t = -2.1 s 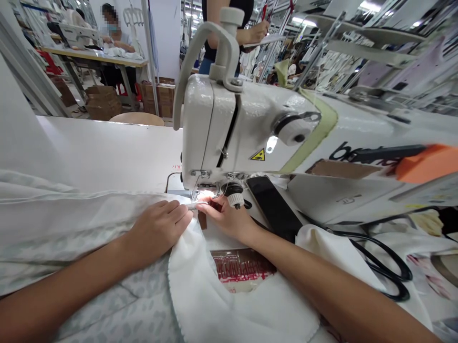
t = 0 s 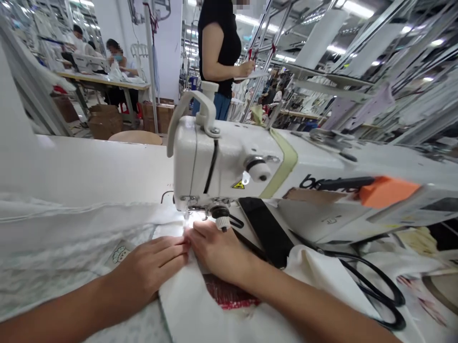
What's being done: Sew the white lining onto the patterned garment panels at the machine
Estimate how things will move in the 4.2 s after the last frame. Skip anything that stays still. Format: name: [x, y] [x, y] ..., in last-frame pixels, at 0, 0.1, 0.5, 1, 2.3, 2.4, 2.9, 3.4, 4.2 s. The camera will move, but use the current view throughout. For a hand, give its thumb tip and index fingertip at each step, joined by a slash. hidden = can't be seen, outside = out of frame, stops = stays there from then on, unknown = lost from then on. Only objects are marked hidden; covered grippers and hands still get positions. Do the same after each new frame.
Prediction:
white lining strip: [208, 322] [210, 321] [228, 327] [230, 335] outside outside [244, 336] [250, 337] outside
green leopard-print garment: [64, 272] [56, 272] [82, 303] [71, 294] outside outside outside outside outside
left hand: [181, 268]/[194, 260] [182, 266]/[193, 258] [170, 260]/[189, 251] [174, 266]/[193, 256] [109, 285]/[61, 314] [108, 305]/outside [82, 335]/[85, 308] [101, 322]/[100, 289] [155, 296]/[173, 296]
right hand: [193, 240]/[190, 238] [193, 239]/[190, 236] [203, 256]/[193, 254] [207, 247]/[194, 243] outside outside outside outside outside/[231, 339]

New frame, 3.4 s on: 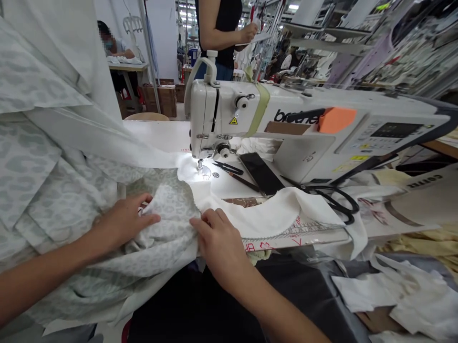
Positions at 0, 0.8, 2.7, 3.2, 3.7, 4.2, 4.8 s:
white lining strip: [247, 220] [228, 229] [186, 250] [187, 248] [188, 233] [203, 227] [201, 199]
green leopard-print garment: [86, 205] [112, 237] [118, 201] [120, 202] [116, 199] [135, 226] [143, 196]
left hand: [161, 212]/[153, 204] [189, 199]/[199, 203] [182, 233]/[199, 230] [187, 237]/[200, 234] [184, 233]/[195, 231] [190, 200]/[204, 193] [186, 177]/[195, 175]
right hand: [205, 229]/[194, 227] [230, 222]/[235, 219] [194, 301]/[189, 310] [197, 295]/[200, 292] [203, 233]/[198, 225] [218, 224]/[216, 225] [214, 217]/[213, 218]

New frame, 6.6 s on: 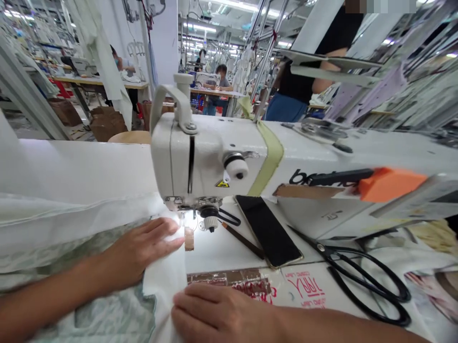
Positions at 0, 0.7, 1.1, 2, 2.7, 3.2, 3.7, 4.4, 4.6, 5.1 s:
white lining strip: [165, 291] [167, 297] [166, 311] [165, 297] [158, 297] [155, 309] [161, 304] [143, 337] outside [126, 335]
green leopard-print garment: [79, 310] [71, 317] [71, 277] [71, 303] [80, 295] [57, 263] [69, 254] outside outside outside
left hand: [170, 257]/[186, 242] [161, 265]/[178, 259] [151, 271]/[185, 262] [159, 254]/[177, 248] [162, 245]/[180, 236] [159, 281]/[176, 266] [160, 283]/[179, 274] [154, 242]/[170, 244] [136, 248]/[156, 252] unknown
right hand: outside/[174, 315] [181, 326]/[180, 317] [182, 325]/[183, 317] [180, 298]/[180, 294] [186, 259]/[180, 251] [194, 253]/[181, 248] [194, 254]/[183, 246] [158, 295]/[154, 300] [121, 337]/outside unknown

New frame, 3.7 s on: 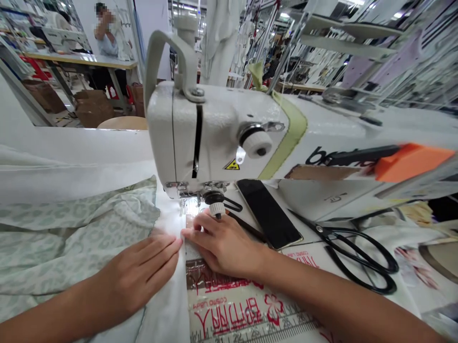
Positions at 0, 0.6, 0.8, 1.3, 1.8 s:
white lining strip: [168, 291] [152, 323] outside [134, 320] [157, 296]
green leopard-print garment: [64, 248] outside outside outside [28, 303]
left hand: [166, 271]/[184, 261] [157, 231]/[174, 233] [138, 238]/[160, 241] unknown
right hand: [198, 241]/[187, 234] [164, 283]/[160, 287] [130, 323]/[118, 338] unknown

